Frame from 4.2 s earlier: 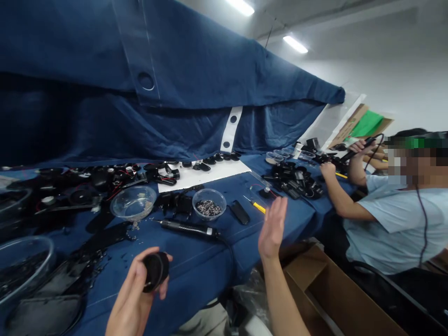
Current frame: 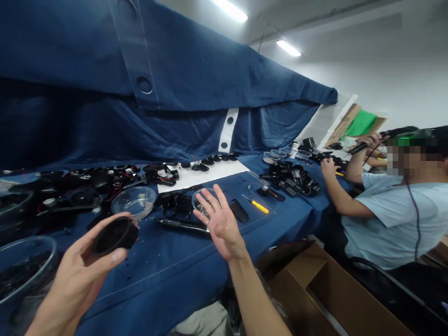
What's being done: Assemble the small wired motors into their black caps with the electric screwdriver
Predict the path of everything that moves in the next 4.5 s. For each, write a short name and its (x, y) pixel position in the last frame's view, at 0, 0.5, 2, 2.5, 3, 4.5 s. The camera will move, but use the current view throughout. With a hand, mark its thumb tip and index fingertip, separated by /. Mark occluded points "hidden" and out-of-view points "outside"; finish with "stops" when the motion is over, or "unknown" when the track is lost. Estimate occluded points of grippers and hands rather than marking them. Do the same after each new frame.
round black cap: (115, 236) (88, 246) hidden hidden hidden hidden
left hand: (129, 244)/(125, 216) (92, 248)/(106, 212) unknown
right hand: (217, 234)/(216, 183) (256, 217)/(230, 177) (324, 249)/(291, 224) (292, 238)/(270, 227) (189, 235)/(186, 229) (179, 241)/(177, 227)

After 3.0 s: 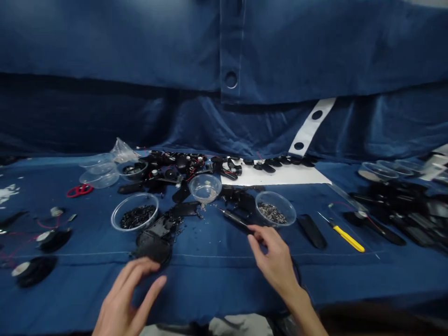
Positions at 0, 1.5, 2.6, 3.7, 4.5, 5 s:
small wired motor in black cap: (34, 271) (96, 281) (213, 242) (192, 218) (197, 228) (195, 225)
right hand: (254, 236)/(250, 228) (239, 235)/(238, 221) (218, 259)/(219, 219) (216, 234)/(209, 242) (217, 232)/(212, 233) (219, 237)/(213, 232)

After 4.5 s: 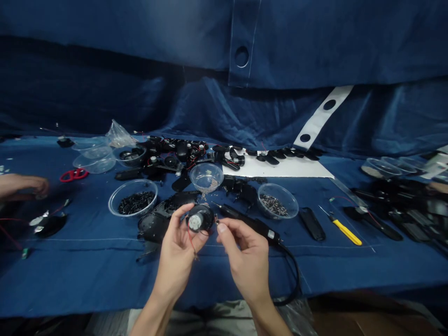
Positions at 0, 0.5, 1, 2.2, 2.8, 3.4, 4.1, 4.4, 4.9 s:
small wired motor in black cap: (199, 219) (197, 217) (201, 217) (203, 223) (124, 219) (146, 230) (211, 217) (212, 218) (209, 205)
left hand: (207, 230)/(192, 205) (200, 228)/(191, 200) (203, 225)/(202, 197) (213, 241)/(201, 201) (137, 232)/(127, 202) (141, 241)/(149, 217) (213, 232)/(207, 199) (221, 245)/(208, 198) (215, 226)/(200, 189)
right hand: (221, 225)/(215, 225) (223, 230)/(216, 224) (220, 226)/(211, 220) (214, 231)/(212, 227) (205, 235)/(201, 230) (194, 218)/(193, 222) (234, 222)/(230, 221) (230, 227)/(218, 229) (226, 220)/(224, 220)

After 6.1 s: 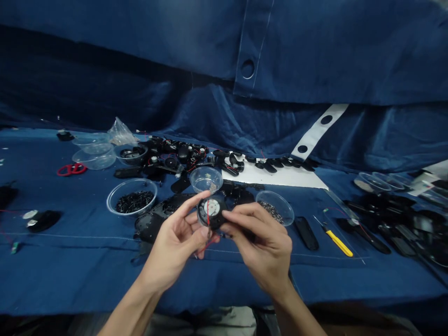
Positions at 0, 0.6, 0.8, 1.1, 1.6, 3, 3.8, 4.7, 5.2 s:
small wired motor in black cap: (212, 211) (214, 219) (214, 221) (214, 222) (213, 221) (211, 217) (212, 213) stops
left hand: (214, 228)/(208, 193) (215, 233)/(212, 199) (213, 235)/(210, 199) (214, 237)/(210, 201) (215, 237)/(209, 200) (214, 231)/(208, 201) (218, 220)/(214, 196) (224, 223)/(215, 194) (228, 231)/(217, 192)
right hand: (228, 224)/(222, 217) (222, 232)/(219, 235) (226, 236)/(220, 238) (228, 235)/(220, 241) (229, 235)/(221, 239) (229, 222)/(227, 220) (237, 226)/(221, 221) (234, 222)/(226, 220) (230, 222)/(227, 221)

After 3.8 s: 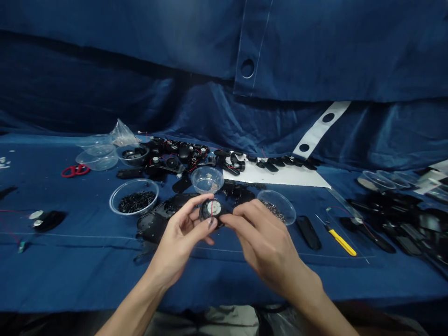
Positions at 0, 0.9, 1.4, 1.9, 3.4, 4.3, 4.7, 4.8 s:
left hand: (218, 219)/(214, 196) (224, 222)/(215, 193) (228, 230)/(217, 191) (227, 232)/(213, 192) (221, 224)/(210, 193) (220, 230)/(219, 200) (222, 233)/(221, 195) (218, 229)/(218, 194)
right hand: (237, 225)/(221, 220) (234, 220)/(226, 218) (231, 221)/(227, 220) (229, 227)/(228, 226) (224, 223)/(225, 217) (228, 230)/(227, 226) (238, 228)/(226, 220) (240, 228)/(227, 221)

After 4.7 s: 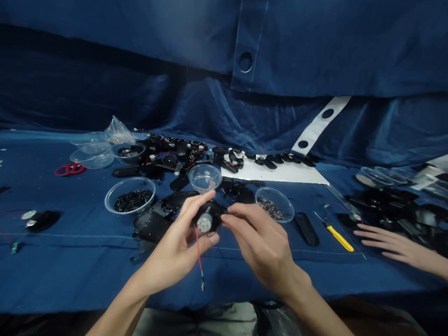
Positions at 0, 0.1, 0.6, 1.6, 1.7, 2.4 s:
left hand: (219, 232)/(218, 194) (215, 228)/(215, 192) (222, 236)/(218, 201) (227, 232)/(222, 199) (225, 232)/(219, 199) (220, 243)/(220, 203)
right hand: (235, 227)/(223, 219) (237, 227)/(224, 220) (223, 227)/(221, 226) (227, 223)/(226, 225) (224, 225)/(226, 222) (231, 229)/(228, 232)

